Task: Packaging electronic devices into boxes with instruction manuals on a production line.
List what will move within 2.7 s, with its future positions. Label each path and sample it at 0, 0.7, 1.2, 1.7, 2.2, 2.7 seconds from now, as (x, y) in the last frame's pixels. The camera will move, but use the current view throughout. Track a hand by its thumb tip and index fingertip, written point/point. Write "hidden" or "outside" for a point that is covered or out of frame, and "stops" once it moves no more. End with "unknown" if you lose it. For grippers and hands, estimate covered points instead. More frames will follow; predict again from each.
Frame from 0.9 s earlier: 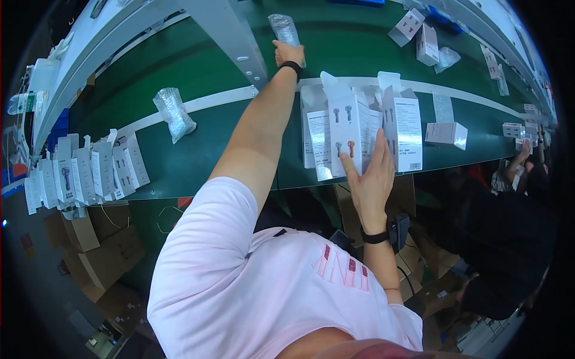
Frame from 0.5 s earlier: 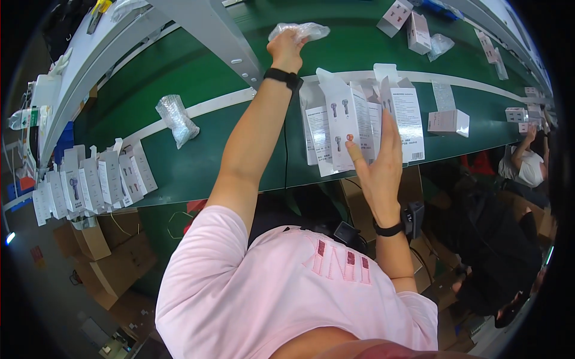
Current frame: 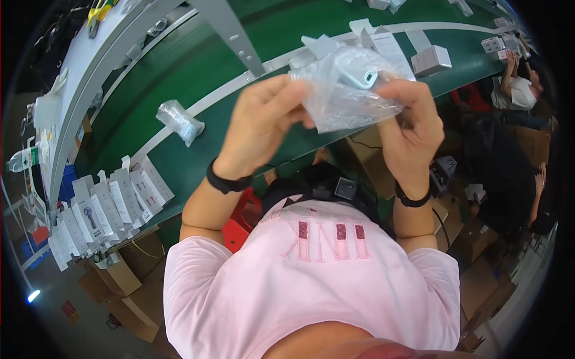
bubble-wrapped light blue device: (349, 87) (183, 220) (180, 180) (218, 192) (181, 39) (150, 50)
bubble-wrapped light blue device: (181, 122) (181, 122) (181, 122) (181, 122) (186, 116) (153, 128)
left hand: (294, 93)/(314, 85) (192, 242)/(213, 194) (191, 202)/(174, 168) (220, 203)/(225, 178) (199, 109)/(173, 119) (167, 143)/(149, 131)
right hand: (377, 102)/(383, 85) (190, 237)/(155, 239) (191, 205)/(152, 195) (230, 192)/(219, 152) (185, 39)/(190, 40) (151, 46)/(152, 41)

